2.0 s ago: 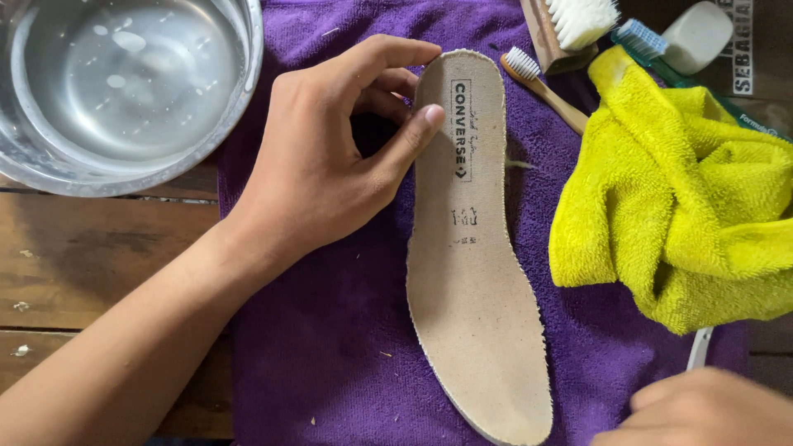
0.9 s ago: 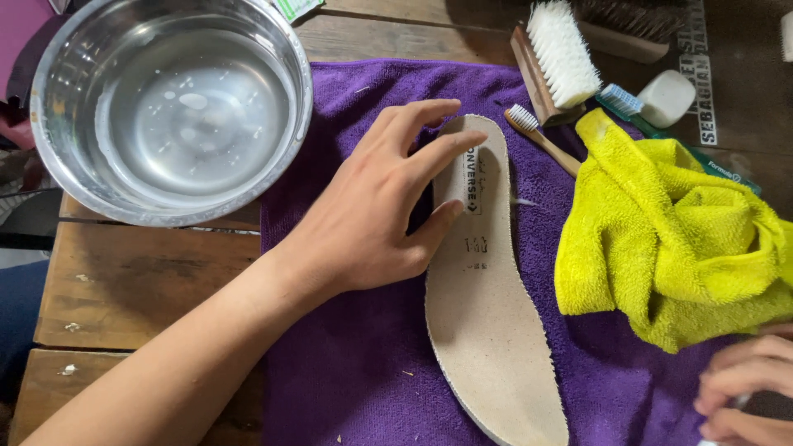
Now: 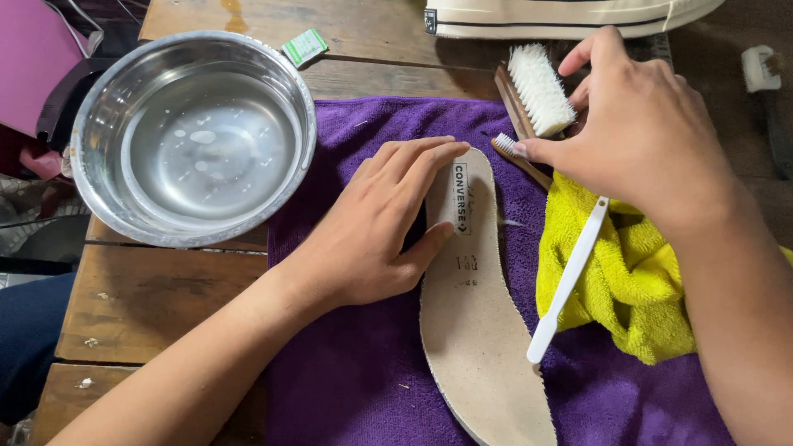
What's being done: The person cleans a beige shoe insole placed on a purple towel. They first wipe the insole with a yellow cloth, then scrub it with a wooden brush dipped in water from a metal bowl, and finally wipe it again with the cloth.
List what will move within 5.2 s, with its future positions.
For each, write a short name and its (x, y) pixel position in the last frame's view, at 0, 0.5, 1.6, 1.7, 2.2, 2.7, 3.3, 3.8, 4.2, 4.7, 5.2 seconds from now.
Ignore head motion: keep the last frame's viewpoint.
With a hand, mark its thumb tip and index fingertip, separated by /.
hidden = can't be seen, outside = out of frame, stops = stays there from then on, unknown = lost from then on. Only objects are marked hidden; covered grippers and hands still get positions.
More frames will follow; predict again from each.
wooden brush with white bristles: (535, 102) (639, 72) (511, 181) (509, 183) (493, 199) (496, 198) (227, 111) (181, 137) (190, 140) (188, 120) (240, 103)
left hand: (448, 232)/(466, 150) (456, 225)/(469, 141) (464, 191)/(450, 143) (465, 196)/(446, 143) (465, 197)/(429, 129) (453, 196)/(429, 139) (448, 233)/(432, 191) (440, 231)/(428, 211) (438, 236)/(426, 215) (442, 229)/(424, 215) (422, 216)/(418, 180)
right hand: (514, 157)/(570, 79) (675, 28)/outside (512, 142)/(472, 113) (508, 148)/(470, 114) (488, 180)/(457, 132) (513, 225)/(459, 130) (250, 133)/(188, 101) (212, 162)/(142, 121) (224, 166)/(157, 123) (217, 152)/(134, 91) (255, 153)/(178, 58)

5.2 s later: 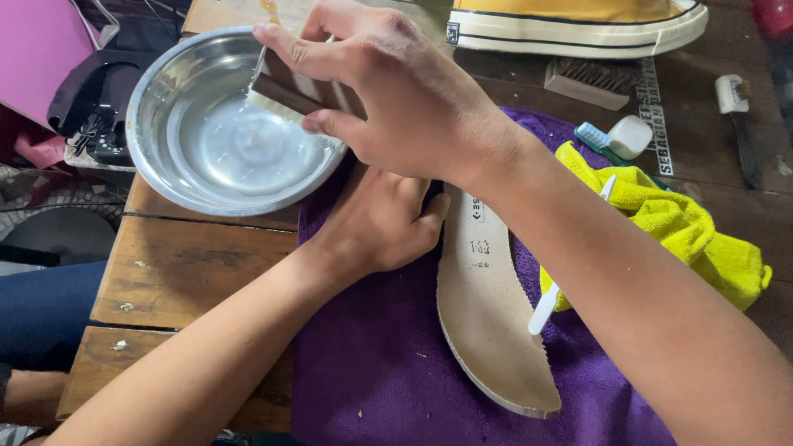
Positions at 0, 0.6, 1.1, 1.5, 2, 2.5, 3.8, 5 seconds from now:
wooden brush with white bristles: (301, 87) (404, 78) (526, 213) (574, 303) (519, 185) (513, 196) (505, 185) (489, 200)
yellow cloth: (657, 229) (657, 229) (649, 276) (662, 276) (662, 258) stops
left hand: (442, 203)/(439, 171) (447, 203)/(454, 157) (450, 211)/(471, 151) (452, 211)/(472, 151) (475, 226)/(480, 142) (490, 247)/(480, 145) (485, 263)/(468, 139) (462, 279)/(469, 144)
right hand: (303, 134)/(256, 43) (403, 109)/(386, 39) (530, 211)/(529, 149) (578, 312)/(547, 243) (517, 175)/(522, 140) (513, 207)/(511, 140) (504, 193)/(501, 138) (484, 201)/(486, 147)

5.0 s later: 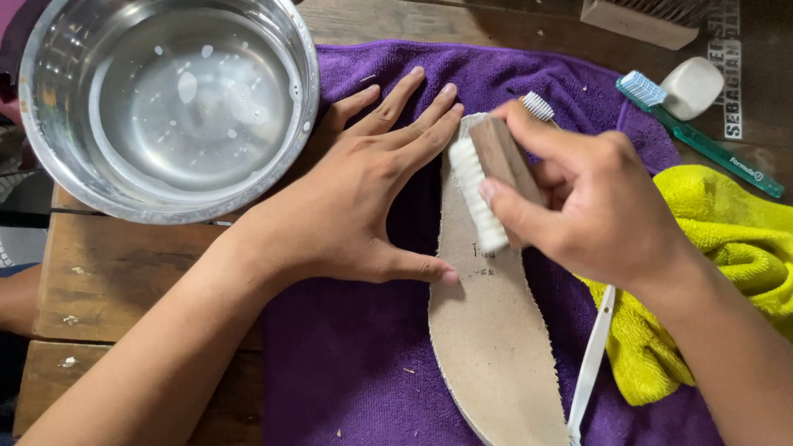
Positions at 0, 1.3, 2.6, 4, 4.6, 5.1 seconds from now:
wooden brush with white bristles: (493, 186) (486, 221) (523, 197) (502, 268) (489, 250) (517, 306)
right hand: (485, 188)/(491, 112) (483, 223)/(481, 137) (514, 221)/(503, 133) (487, 281)/(475, 199) (478, 273)/(466, 192) (501, 323)/(466, 242)

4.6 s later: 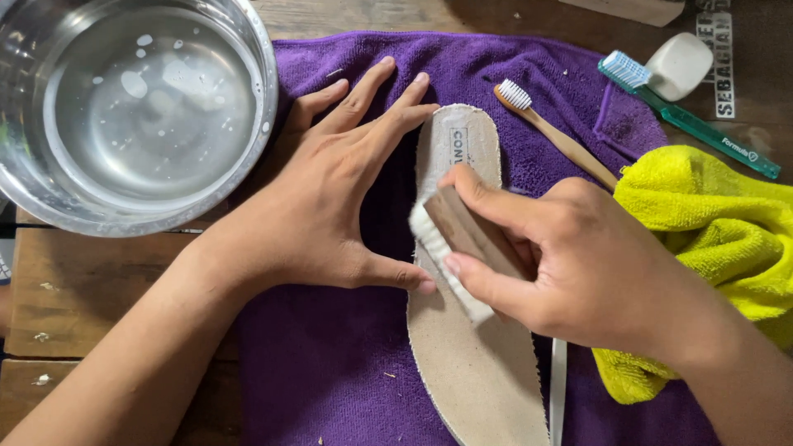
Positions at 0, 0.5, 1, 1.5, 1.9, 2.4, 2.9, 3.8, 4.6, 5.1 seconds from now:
wooden brush with white bristles: (467, 250) (501, 307) (494, 260) (495, 224) (485, 187) (510, 217) (490, 157) (474, 219) (470, 162) (475, 240)
right hand: (456, 275)/(442, 190) (484, 326)/(447, 242) (486, 284)/(454, 208) (483, 238)/(469, 152) (484, 199)/(483, 109) (498, 220)/(495, 124) (484, 176)/(493, 93) (459, 206)/(469, 116) (456, 172)/(474, 87) (461, 235)/(458, 149)

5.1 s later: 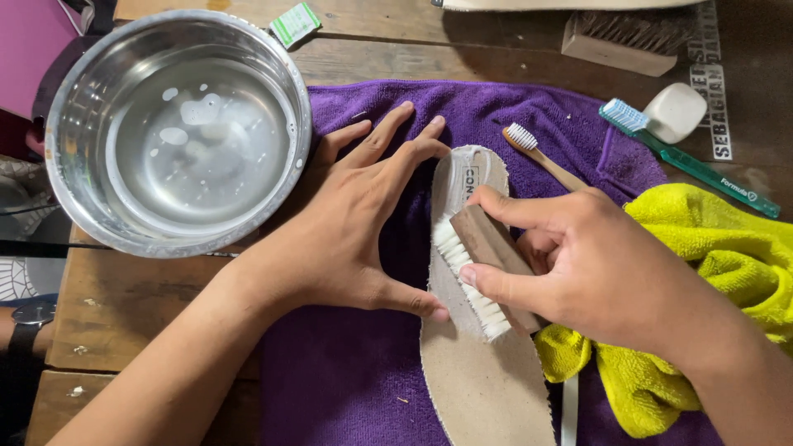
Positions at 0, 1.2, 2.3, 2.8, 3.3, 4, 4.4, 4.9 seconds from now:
wooden brush with white bristles: (486, 270) (496, 239) (504, 217) (523, 237) (512, 189) (518, 188) (513, 235) (499, 201)
right hand: (472, 265)/(471, 185) (488, 238)/(497, 160) (495, 225)/(511, 145) (498, 228)/(524, 153) (498, 191)/(525, 125) (507, 195)/(530, 136) (497, 235)/(523, 158) (486, 197)/(494, 143)

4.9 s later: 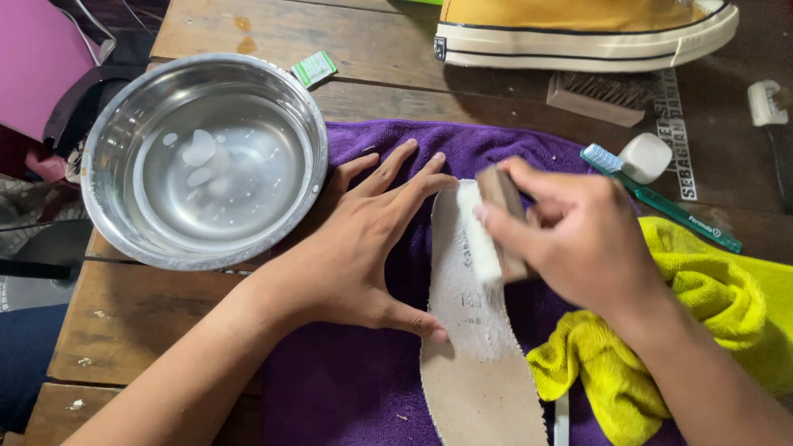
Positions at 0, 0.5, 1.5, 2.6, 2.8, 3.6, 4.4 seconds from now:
wooden brush with white bristles: (493, 227) (491, 236) (489, 251) (428, 167) (326, 125) (234, 165) (248, 121)
left hand: (443, 347)/(458, 187) (441, 349)/(457, 188) (440, 344)/(452, 184) (445, 348)/(454, 176) (443, 346)/(444, 179) (438, 347)/(436, 187) (439, 348)/(431, 189)
right hand: (481, 223)/(487, 176) (476, 237)/(490, 181) (475, 255)/(485, 190) (441, 190)/(412, 72) (343, 164)/(331, 58) (261, 182)/(246, 148) (254, 160)/(255, 103)

